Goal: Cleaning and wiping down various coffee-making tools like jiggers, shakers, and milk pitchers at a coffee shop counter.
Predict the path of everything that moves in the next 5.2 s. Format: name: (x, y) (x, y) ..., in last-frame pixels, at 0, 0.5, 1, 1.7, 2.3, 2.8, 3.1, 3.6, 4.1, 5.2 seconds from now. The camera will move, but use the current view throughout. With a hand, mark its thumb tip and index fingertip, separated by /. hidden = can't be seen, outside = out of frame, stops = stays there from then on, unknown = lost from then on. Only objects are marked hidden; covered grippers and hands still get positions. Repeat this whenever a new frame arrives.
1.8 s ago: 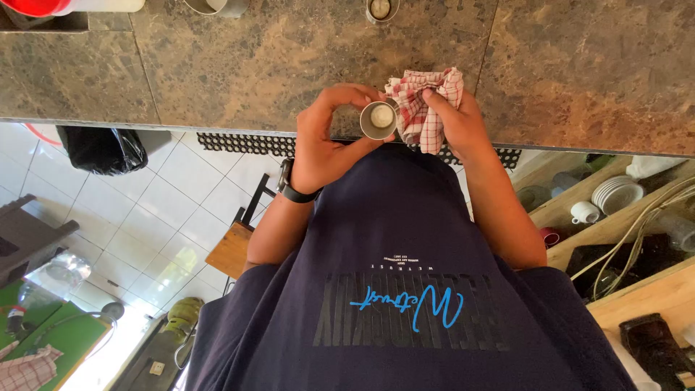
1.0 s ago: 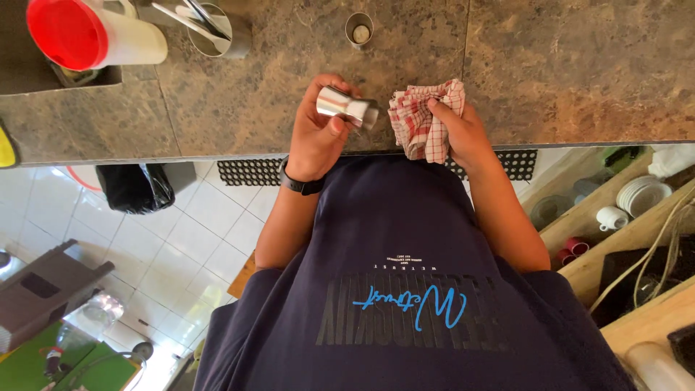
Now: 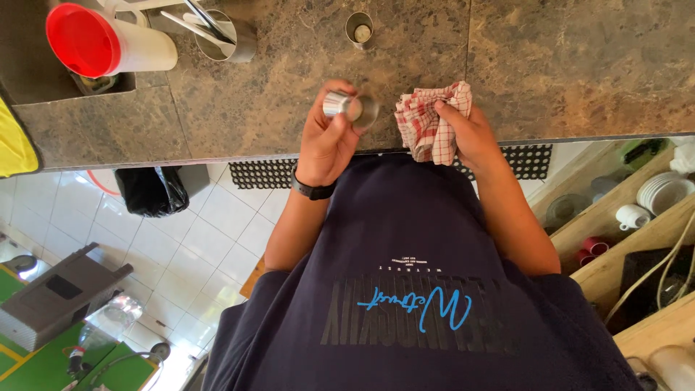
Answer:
steel jigger: (350, 108) (355, 89) (376, 117) (392, 130) (399, 116) (411, 108) (394, 117) (400, 116) (396, 127) (381, 115)
red and white checked cloth: (433, 121) (435, 122) (443, 103) (417, 147) (421, 117) (430, 117) (414, 119) (421, 125) (422, 133) (436, 130)
left hand: (341, 114)/(352, 86) (365, 108)/(341, 88) (380, 116)/(381, 110) (401, 150)/(403, 120) (403, 107)/(389, 126) (419, 128)/(401, 113) (389, 110)/(395, 122) (407, 135)/(385, 133) (405, 148)/(399, 118) (369, 121)/(366, 108)
right hand: (437, 106)/(434, 103) (448, 108)/(441, 107) (503, 96)/(452, 68) (416, 139)/(410, 125) (406, 124)/(423, 92) (439, 104)/(428, 111) (410, 125)/(419, 92) (414, 133)/(424, 94) (421, 125)/(418, 108) (416, 138)/(430, 101)

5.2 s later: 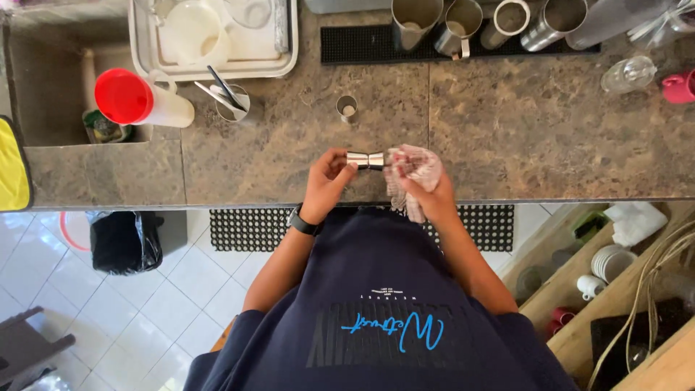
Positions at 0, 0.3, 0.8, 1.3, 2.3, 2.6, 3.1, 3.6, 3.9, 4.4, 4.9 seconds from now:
steel jigger: (366, 161) (371, 171) (312, 140) (326, 93) (344, 100) (344, 102) (344, 101) (344, 101) (342, 98) (343, 98) (330, 94)
red and white checked cloth: (413, 177) (404, 193) (410, 180) (419, 174) stops
left hand: (355, 165)/(354, 155) (371, 175)/(362, 158) (313, 139)/(317, 118) (349, 100)/(334, 70) (357, 106)/(346, 82) (357, 106)/(346, 84) (358, 107)/(347, 84) (358, 107)/(344, 87) (356, 103)/(342, 82) (356, 105)/(344, 84) (348, 109)/(332, 90)
right hand: (396, 182)/(408, 153) (385, 186)/(390, 187) (402, 162)/(403, 161) (426, 161)/(411, 159) (431, 163)/(414, 160) (432, 163)/(414, 160) (432, 162)/(413, 158) (431, 163)/(412, 160) (432, 163)/(411, 159) (431, 161)/(411, 158) (429, 155)/(413, 156)

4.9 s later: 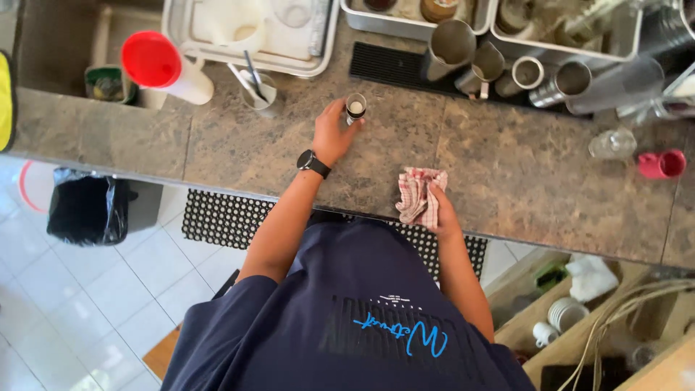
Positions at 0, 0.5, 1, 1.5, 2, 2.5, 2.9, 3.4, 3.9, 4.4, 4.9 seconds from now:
steel jigger: (355, 106) (299, 77) (297, 83) stops
steel jigger: (352, 119) (303, 97) stops
red and white checked cloth: (420, 197) (422, 192) (422, 191) (433, 194) (421, 189) (422, 190) (437, 188) (450, 197) stops
steel shaker tin: (451, 46) (451, 46) (451, 46) (458, 47) (429, 79) (360, 148) (365, 142) (363, 151) (339, 151) (300, 159) (328, 177)
steel shaker tin: (437, 68) (437, 68) (437, 68) (435, 66) (408, 90) (359, 161) (364, 155) (368, 172) (377, 172) (405, 137) (398, 135)
left hand: (363, 123)/(351, 102) (313, 89)/(295, 75) (349, 138)/(337, 134) (445, 84)/(451, 12) (428, 98)/(415, 36) (376, 169)/(363, 153) (374, 166)/(367, 152) (364, 171)/(359, 170) (327, 159)/(312, 151) (261, 144)/(310, 123) (293, 156)/(337, 140)
right hand: (431, 179)/(414, 178) (433, 179)/(419, 173) (439, 180)/(421, 175) (443, 168)/(413, 168) (435, 167)/(408, 173) (457, 171)/(417, 162) (449, 179)/(459, 177) (351, 190)/(380, 149) (362, 197)/(388, 164) (377, 160)/(408, 136) (376, 154)/(405, 124)

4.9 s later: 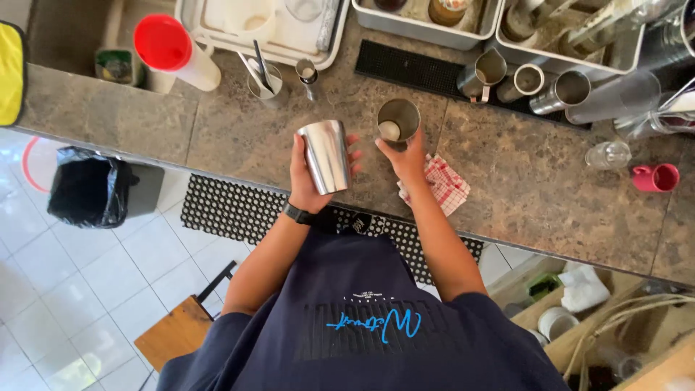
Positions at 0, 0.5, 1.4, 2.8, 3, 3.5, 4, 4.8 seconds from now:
red and white checked cloth: (443, 185) (422, 188) (268, 138) (287, 163) (305, 160) (239, 190) (278, 170) (323, 179)
steel shaker tin: (325, 156) (317, 154) (312, 146) (300, 128) (310, 136) (290, 146) (299, 137) (313, 165)
steel shaker tin: (397, 123) (378, 111) stops
left hand: (292, 135)/(337, 124) (287, 129)/(324, 123) (309, 131)/(297, 121) (298, 157)/(279, 110) (297, 158)/(282, 109) (272, 149)/(284, 125) (284, 140)/(285, 123) (294, 149)/(298, 134)
right hand: (375, 143)/(407, 115) (430, 197)/(455, 176) (316, 159)/(330, 109) (319, 157)/(346, 143) (331, 148)/(338, 149) (289, 166)/(312, 128) (318, 149)/(337, 128) (329, 164)/(318, 161)

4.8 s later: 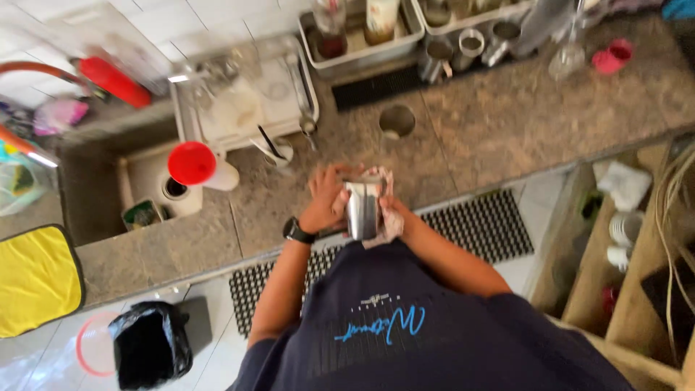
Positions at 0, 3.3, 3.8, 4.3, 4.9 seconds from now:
red and white checked cloth: (384, 206) (404, 213) (401, 210) (402, 214) (371, 226)
steel shaker tin: (363, 209) (382, 203) (380, 203) (379, 213) (356, 207)
right hand: (374, 202)/(361, 207) (378, 227)/(394, 179) (375, 226)/(392, 180) (390, 223)/(380, 221) (370, 235)/(378, 197)

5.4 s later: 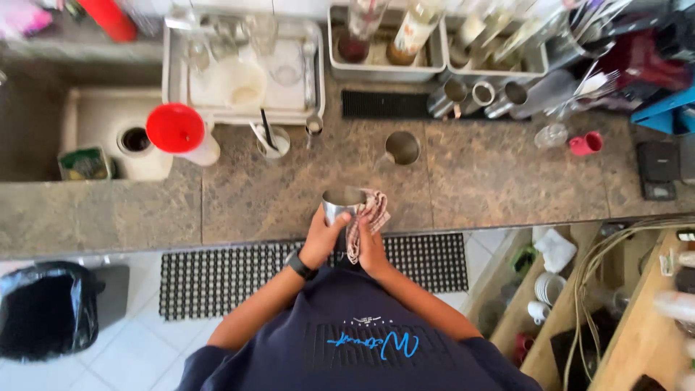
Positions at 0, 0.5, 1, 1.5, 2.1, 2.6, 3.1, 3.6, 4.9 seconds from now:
red and white checked cloth: (368, 219) (355, 211) (337, 212) (374, 207) (335, 189) (343, 246) (381, 228) (393, 229) (414, 246)
steel shaker tin: (343, 212) (329, 205) (313, 206) (360, 225) (334, 223) (320, 219) (342, 218) (356, 215) (396, 213)
left hand: (356, 214)/(346, 199) (342, 210)/(320, 181) (328, 207)/(307, 192) (357, 227)/(348, 201) (357, 251)/(325, 206) (349, 242)/(316, 205) (338, 220)/(335, 210) (376, 225)/(343, 203) (417, 235)/(382, 195)
right hand: (359, 219)/(361, 203) (345, 219)/(346, 198) (320, 223)/(326, 198) (387, 204)/(363, 200) (346, 224)/(339, 208) (346, 213)/(333, 221) (379, 231)/(363, 250) (392, 232)/(383, 233) (411, 216)/(394, 209)

